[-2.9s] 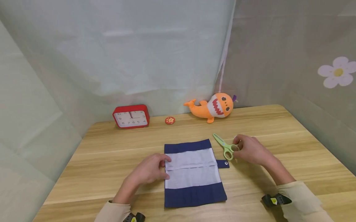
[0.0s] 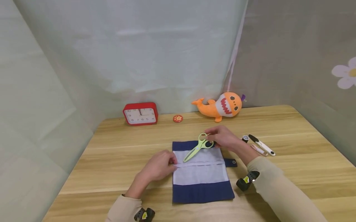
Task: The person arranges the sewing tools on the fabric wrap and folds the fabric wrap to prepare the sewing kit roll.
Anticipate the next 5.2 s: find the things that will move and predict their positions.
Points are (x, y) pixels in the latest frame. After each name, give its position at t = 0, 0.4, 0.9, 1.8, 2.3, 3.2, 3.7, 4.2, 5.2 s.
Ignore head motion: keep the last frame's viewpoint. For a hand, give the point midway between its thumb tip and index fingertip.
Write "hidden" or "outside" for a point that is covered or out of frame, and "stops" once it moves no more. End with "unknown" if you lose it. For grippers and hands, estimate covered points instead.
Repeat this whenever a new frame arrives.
light green scissors: (198, 148) (194, 149) (190, 149) (184, 155) (182, 158) (181, 161) (180, 163) stops
left hand: (170, 168) (169, 167) (169, 166) (169, 167) (169, 167) (168, 167) (168, 167) (168, 167) (179, 166)
right hand: (199, 136) (194, 137) (185, 136) (176, 141) (172, 143) (179, 150) (178, 154) (177, 154) (215, 130)

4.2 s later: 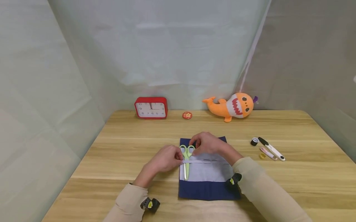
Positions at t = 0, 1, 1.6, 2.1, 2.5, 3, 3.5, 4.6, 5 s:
black thread spool: (254, 141) hidden (255, 142) (254, 141) (244, 135) (214, 136) (202, 151) (200, 155) (200, 155)
left hand: (176, 162) (187, 163) (188, 163) (189, 163) (189, 164) (189, 163) (189, 163) (189, 161) (189, 160)
right hand: (185, 151) (225, 130) (248, 139) (247, 140) (238, 134) (208, 135) (196, 149) (194, 152) (194, 153)

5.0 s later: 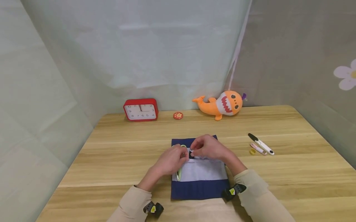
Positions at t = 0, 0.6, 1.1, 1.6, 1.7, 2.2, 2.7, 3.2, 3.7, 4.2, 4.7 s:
right hand: (185, 153) (184, 154) (185, 154) (185, 159) (185, 160) (185, 159) (185, 159) (186, 160) stops

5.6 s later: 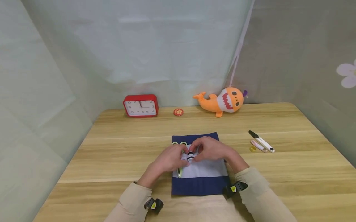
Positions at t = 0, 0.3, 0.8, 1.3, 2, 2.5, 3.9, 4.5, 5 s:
white thread snips with black cap: (261, 141) (261, 141) (261, 141) (261, 141) (262, 141) (261, 139) (257, 132) (252, 132) (239, 130)
left hand: (182, 160) (184, 160) (191, 158) stops
right hand: (186, 156) (202, 136) (252, 130) (261, 139) (263, 147) (264, 148) (262, 133) (258, 133) (246, 127)

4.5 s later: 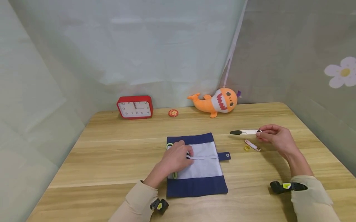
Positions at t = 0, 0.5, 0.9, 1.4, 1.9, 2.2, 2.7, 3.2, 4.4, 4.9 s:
white thread snips with black cap: (245, 132) (233, 129) (226, 130) (219, 132) (215, 134) (209, 137) (202, 142) (199, 143) (195, 152) (194, 156)
right hand: (252, 132) (240, 127) (230, 124) (223, 123) (217, 124) (210, 127) (201, 131) (198, 131) (189, 139) (187, 143)

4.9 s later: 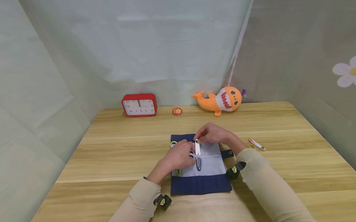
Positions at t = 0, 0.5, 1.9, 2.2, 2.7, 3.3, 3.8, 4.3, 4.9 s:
white thread snips with black cap: (198, 155) (198, 157) (198, 159) (199, 162) stops
small white and pink sewing tool: (257, 144) (257, 144) (257, 144) (257, 144) (257, 144) (257, 145) (257, 145) (251, 136) (217, 141)
left hand: (188, 158) (188, 157) (188, 157) (188, 157) (192, 154) (197, 158) stops
right hand: (191, 141) (191, 143) (191, 143) (202, 132) (247, 131) (257, 147) (256, 149) (248, 139) (213, 134)

